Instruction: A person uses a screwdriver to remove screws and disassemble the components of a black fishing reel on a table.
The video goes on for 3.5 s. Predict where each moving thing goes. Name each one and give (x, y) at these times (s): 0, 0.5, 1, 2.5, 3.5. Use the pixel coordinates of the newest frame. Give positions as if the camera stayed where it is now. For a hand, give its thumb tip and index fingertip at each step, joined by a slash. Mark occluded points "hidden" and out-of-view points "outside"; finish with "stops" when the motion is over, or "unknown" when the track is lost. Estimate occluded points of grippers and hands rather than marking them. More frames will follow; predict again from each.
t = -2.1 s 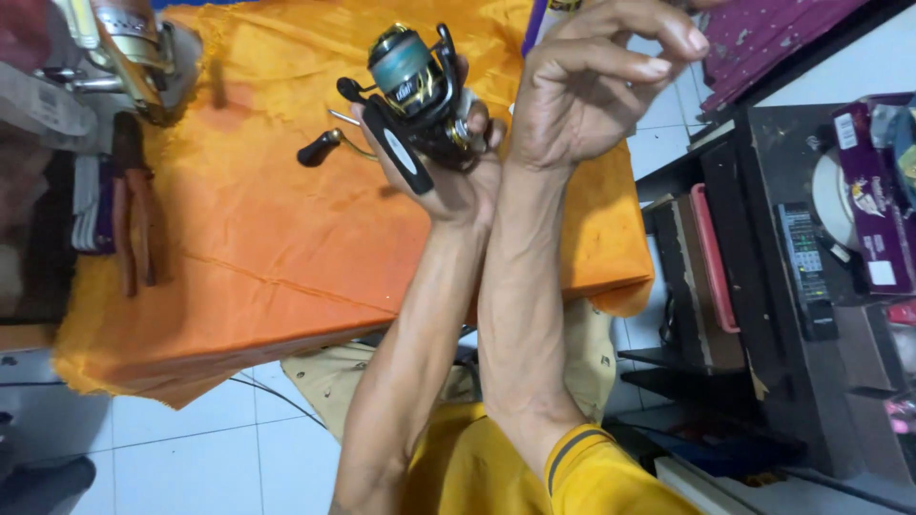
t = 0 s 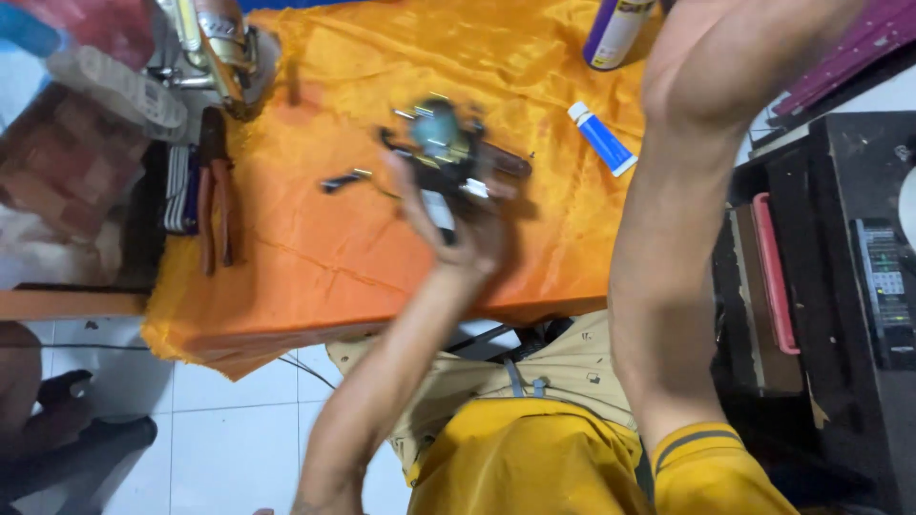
black and gold fishing reel: (439, 154) (530, 145) (278, 57) stops
small blue tube with white cap: (603, 140) (603, 140) (603, 140) (689, 82) (662, 87)
left hand: (388, 147)/(431, 123) (484, 141)/(542, 110) (224, 67)/(320, 48) (236, 60)/(314, 31) (238, 61)/(315, 50)
right hand: outside (710, 31)/(656, 20) (511, 131)/(506, 98) (671, 99)/(682, 48) (638, 66)/(642, 70)

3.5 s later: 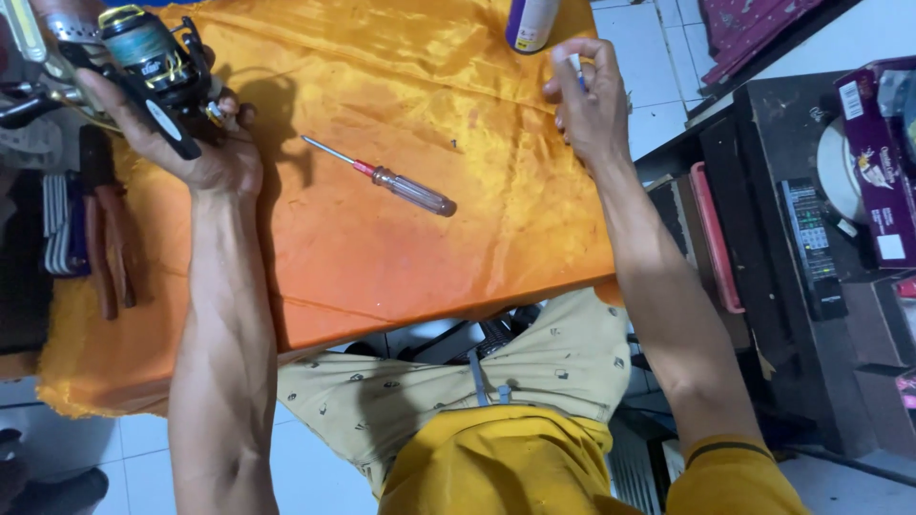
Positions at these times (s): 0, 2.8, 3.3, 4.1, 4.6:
black and gold fishing reel: (150, 72) (198, 124) (336, 112) (380, 107) (312, 121)
small blue tube with white cap: (580, 76) (546, 123) stops
left hand: (87, 83)/(194, 61) (120, 92)/(177, 95) (286, 99)/(309, 38) (300, 89)/outside (226, 109)/(291, 13)
right hand: (557, 54)/(562, 57) (472, 118)/(491, 79) (471, 143)/(484, 106) (263, 254)/(243, 214) (107, 295)/(93, 283)

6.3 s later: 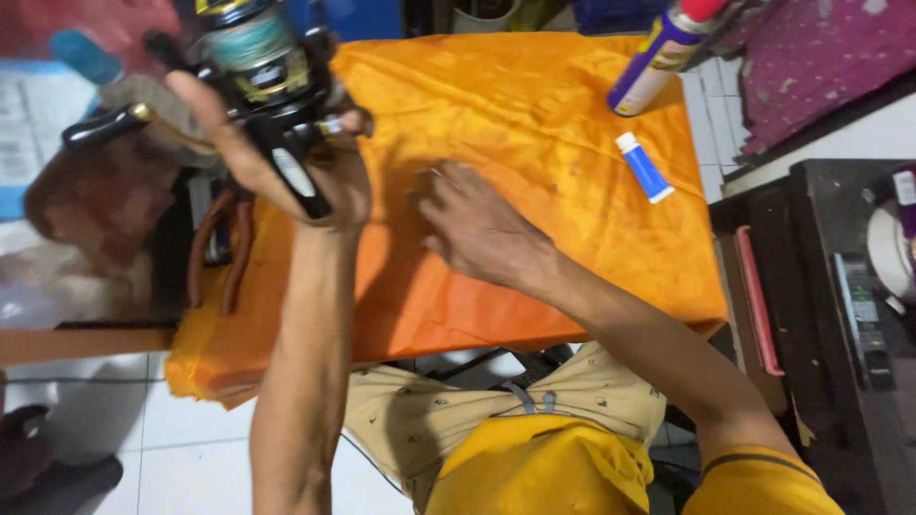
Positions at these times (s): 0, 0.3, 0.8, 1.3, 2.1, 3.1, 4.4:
black and gold fishing reel: (269, 83) (374, 74) (409, 105) (403, 104) (386, 96) (209, 86) (186, 131)
small blue tube with white cap: (646, 169) (646, 169) (646, 169) (646, 169) (646, 169) (645, 143) (607, 148)
purple spray can with red cap: (658, 60) (658, 60) (658, 60) (666, 60) (678, 60) stops
screwdriver with translucent red handle: (487, 217) (480, 221) (533, 223) stops
left hand: (187, 92)/(295, 33) (316, 75)/(402, 57) (368, 94)/(425, 82) (365, 94)/(427, 83) (352, 94)/(411, 71) (154, 93)/(237, 62) (118, 95)/(183, 91)
right hand: (420, 236)/(428, 223) (496, 239)/(482, 211) (617, 99)/(715, 52) unknown

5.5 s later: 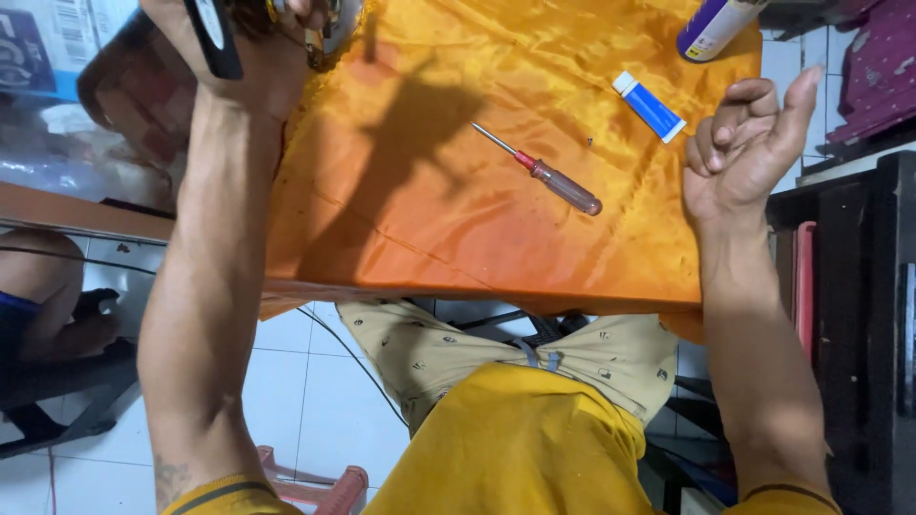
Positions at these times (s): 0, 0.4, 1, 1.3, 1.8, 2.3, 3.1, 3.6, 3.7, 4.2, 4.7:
black and gold fishing reel: (250, 14) outside (500, 41) (500, 51) (500, 45) (490, 43) (526, 68) (528, 76) (527, 75) (522, 73) (535, 93)
left hand: outside outside outside (459, 20)/outside (472, 26)/outside (470, 25)/outside (544, 90)/outside (542, 95)/outside (542, 94)/outside (543, 90)/outside (542, 85)/(549, 4)
right hand: (815, 81)/(732, 99) (832, 93)/(732, 97) (610, 91)/(608, 78) (564, 78)/(573, 53) (620, 84)/(629, 60) (626, 95)/(634, 69) (547, 81)/(560, 59) (551, 86)/(560, 66) (551, 85)/(560, 64) (550, 79)/(530, 48) (547, 77)/(537, 51)

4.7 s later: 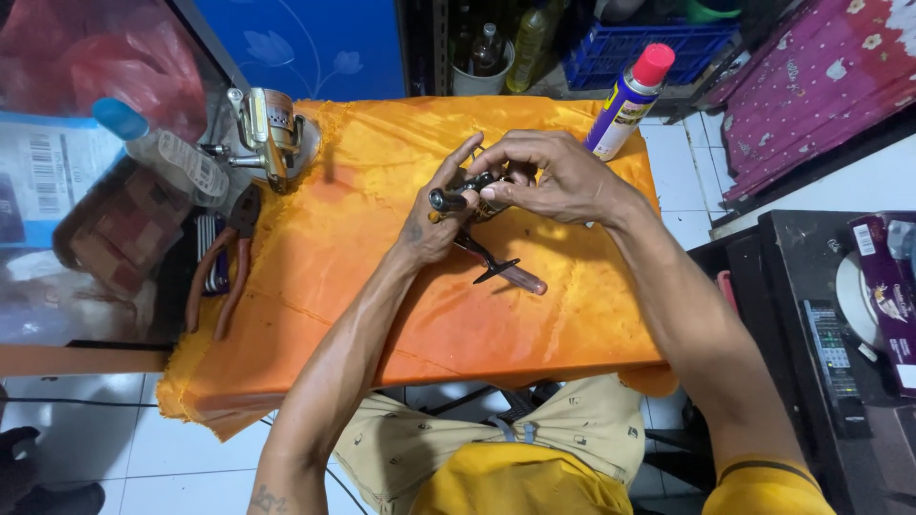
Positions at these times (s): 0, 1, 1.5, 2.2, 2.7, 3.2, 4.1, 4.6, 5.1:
black and gold fishing reel: (477, 202) (483, 206) (485, 205) (458, 180) (458, 175) (455, 191) (472, 211) stops
left hand: (482, 194)/(478, 134) (476, 183)/(489, 147) (474, 181)/(485, 148) (485, 194)/(446, 125) (444, 263)/(431, 118) (439, 164)/(448, 138) (471, 184)/(478, 172) (475, 185)/(486, 175) (474, 184)/(487, 176)
right hand: (484, 192)/(473, 173) (482, 179)/(483, 157) (486, 175)/(485, 152) (468, 147)/(461, 135) (461, 144)/(451, 133) (451, 161)/(437, 150) (491, 189)/(494, 174) (486, 203)/(491, 176) (489, 203)/(496, 176)

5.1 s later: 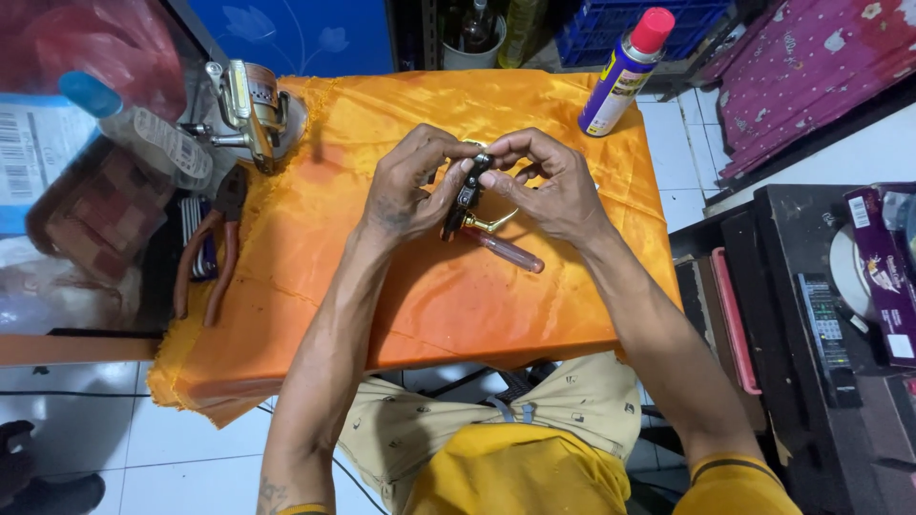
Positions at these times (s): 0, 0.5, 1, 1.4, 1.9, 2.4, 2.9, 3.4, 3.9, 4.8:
black and gold fishing reel: (467, 192) (478, 202) (484, 204) (486, 202) (475, 194) (467, 196) (470, 190) (464, 186) (470, 174) (449, 233)
small dark metal reel part: hidden hidden hidden hidden hidden hidden hidden hidden (465, 130) (468, 148)
left hand: (467, 158)/(481, 149) (479, 181)/(491, 173) (488, 197)/(498, 186) (490, 198)/(499, 186) (476, 176)/(492, 165) (468, 166)/(482, 157) (464, 157)/(478, 148) (450, 150)/(458, 141) (459, 133)/(461, 137) (460, 150)/(468, 154)
right hand: (483, 179)/(490, 150) (492, 198)/(502, 170) (498, 211)/(504, 186) (499, 210)/(506, 184) (491, 196)/(496, 165) (479, 185)/(490, 155) (482, 181)/(493, 153) (476, 176)/(486, 149) (476, 159)/(487, 135) (356, 320)/(359, 319)

